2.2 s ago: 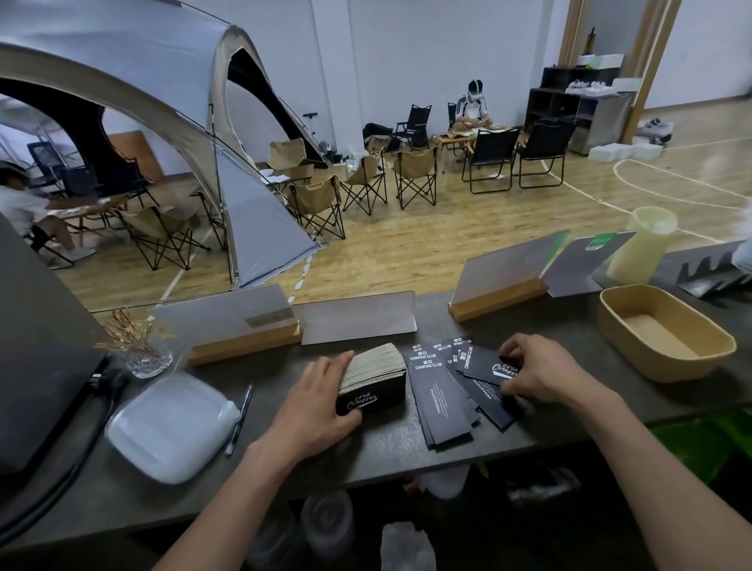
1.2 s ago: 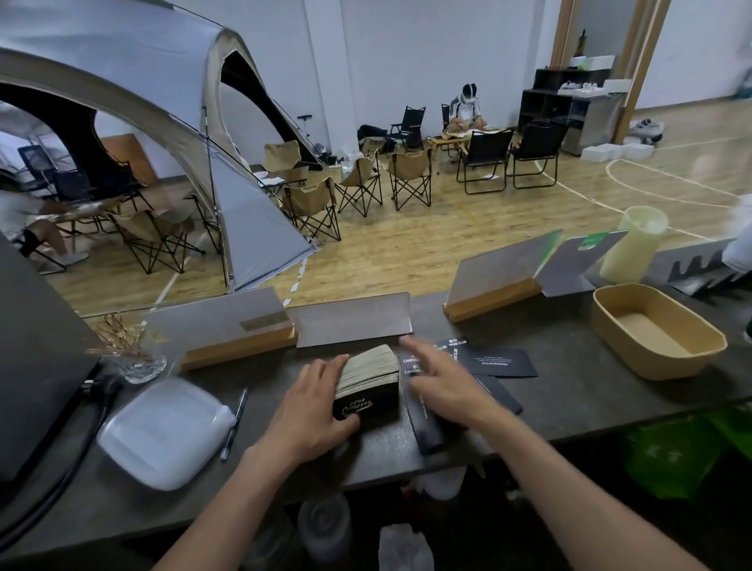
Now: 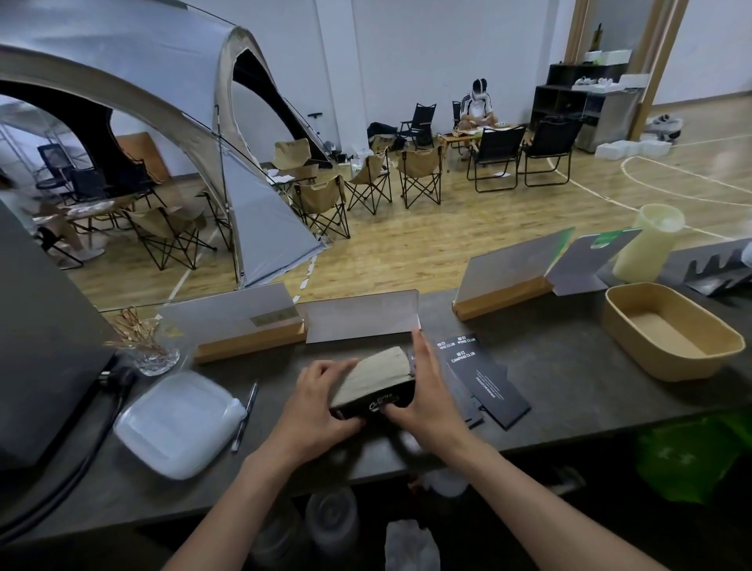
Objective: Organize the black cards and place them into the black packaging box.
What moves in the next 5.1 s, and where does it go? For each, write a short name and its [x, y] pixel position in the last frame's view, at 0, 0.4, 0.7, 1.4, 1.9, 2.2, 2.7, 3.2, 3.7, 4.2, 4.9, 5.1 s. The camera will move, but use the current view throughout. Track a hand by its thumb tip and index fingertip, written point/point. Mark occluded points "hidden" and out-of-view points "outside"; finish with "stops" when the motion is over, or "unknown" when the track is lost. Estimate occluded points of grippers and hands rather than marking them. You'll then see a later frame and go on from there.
black printed card: [432, 394] [432, 394] [423, 386] [445, 365] [383, 400] [374, 400] hidden hidden hidden hidden hidden hidden
black printed card: hidden hidden hidden hidden hidden [463, 378] [452, 364] [454, 345] [419, 394] [371, 400] hidden hidden
black printed card: hidden hidden hidden hidden hidden hidden hidden hidden hidden [477, 368] [443, 366] [386, 402]
left hand: [362, 419]/[358, 357] [362, 410]/[350, 347] [361, 406]/[349, 358] [368, 406]/[353, 364] [373, 432]/[351, 344] [367, 413]/[352, 351] [367, 404]/[355, 355] [368, 407]/[354, 354] [382, 422]/[347, 343] [364, 405]/[348, 345] [386, 417]/[355, 341] [390, 424]/[355, 340]
right hand: [380, 408]/[409, 331] [390, 407]/[386, 345] [410, 395]/[447, 356] [448, 384]/[462, 366] [416, 407]/[411, 399] [389, 403]/[408, 337] [450, 379]/[473, 362] [461, 365]/[469, 348] [444, 401]/[439, 397] [387, 399]/[390, 351] [459, 359]/[454, 368] [398, 388]/[413, 400]

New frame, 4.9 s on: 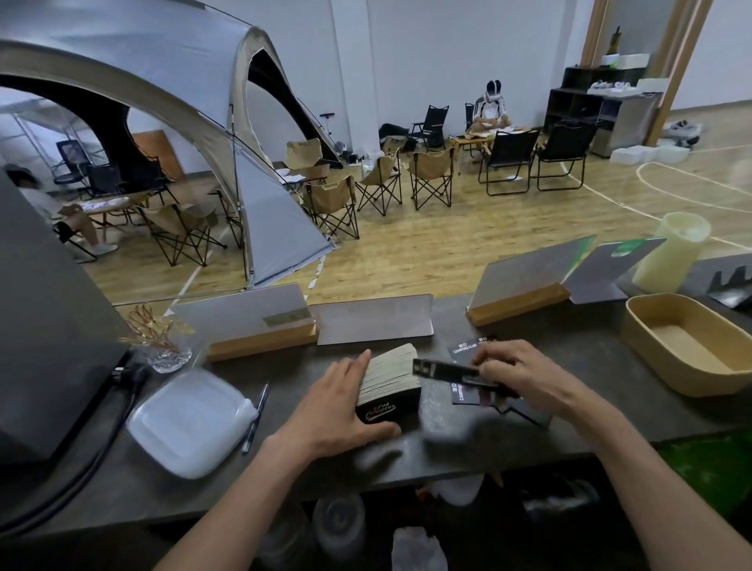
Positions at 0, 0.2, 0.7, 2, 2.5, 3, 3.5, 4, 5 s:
black printed card: [459, 374] [400, 409] hidden hidden hidden hidden hidden hidden hidden
black printed card: hidden hidden hidden [492, 364] [466, 369] [402, 397] hidden hidden hidden
black printed card: hidden hidden hidden hidden hidden [511, 390] [511, 390] [499, 379] [478, 392]
black printed card: hidden hidden hidden hidden hidden [498, 367] [498, 367] [498, 367] [477, 403]
left hand: [399, 424]/[368, 345] [404, 431]/[368, 344] [382, 413]/[369, 347] [383, 411]/[369, 348] [389, 416]/[368, 344] [387, 405]/[376, 351] [391, 414]/[378, 345] stops
right hand: [477, 368]/[471, 377] [412, 395]/[427, 407] [454, 379]/[454, 351] [484, 370]/[504, 360] [480, 364]/[464, 366] [402, 411]/[422, 347] [423, 409]/[416, 353] [502, 399]/[499, 369] [497, 411]/[490, 396]

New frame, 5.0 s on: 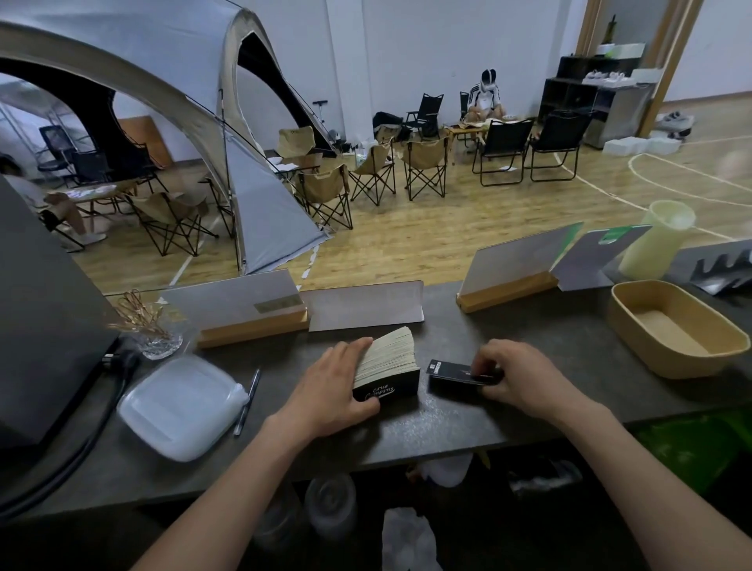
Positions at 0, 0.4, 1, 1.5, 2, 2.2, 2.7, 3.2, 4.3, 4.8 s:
black printed card: [465, 374] [469, 366] [404, 373] [429, 367] [471, 356] [404, 384] [412, 374] [419, 322] hidden hidden
black printed card: [459, 378] [473, 373] [402, 377] [401, 378] [408, 371] [420, 357] [403, 374] [415, 374] hidden hidden
left hand: [380, 395]/[369, 333] [379, 394]/[369, 332] [386, 391]/[365, 326] [384, 395]/[363, 326] [383, 393]/[363, 325] [384, 398]/[362, 325] [389, 394]/[361, 324] [382, 388]/[360, 324] [382, 397]/[372, 332] [398, 389]/[380, 318]
right hand: [485, 394]/[478, 379] [470, 375]/[482, 369] [420, 368]/[415, 383] [455, 372]/[451, 352] [458, 374]/[462, 355] [399, 387]/[407, 363] [417, 365]/[426, 345] [434, 336]/[454, 336] [405, 395]/[404, 342] [414, 323]/[418, 316]

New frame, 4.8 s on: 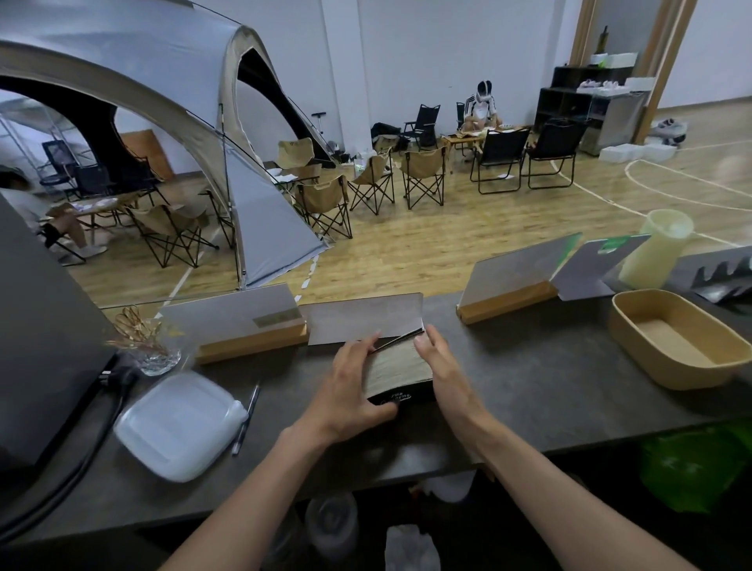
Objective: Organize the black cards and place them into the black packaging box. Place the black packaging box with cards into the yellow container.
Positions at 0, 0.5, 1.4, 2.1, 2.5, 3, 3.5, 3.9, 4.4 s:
thick stack of black cards: [395, 372] [400, 374] [513, 367] [513, 296] [437, 321] [423, 345] [423, 353] [422, 376] [417, 367]
yellow container: [679, 339] [679, 339] [679, 339] [590, 335] [420, 391] [425, 398] stops
left hand: [398, 404]/[379, 332] [397, 400]/[370, 338] [508, 391]/[490, 341] [510, 326]/[497, 273] [434, 341]/[423, 289] [418, 370]/[404, 316] [421, 381]/[408, 324] [418, 392]/[411, 345] [419, 358]/[401, 322]
right hand: [413, 338]/[418, 329] [412, 345]/[410, 334] [526, 342]/[532, 332] [608, 366]/[582, 343] [456, 399]/[433, 393] [446, 343]/[455, 300] [442, 372]/[421, 320] [439, 395]/[420, 346] [423, 348]/[430, 317]

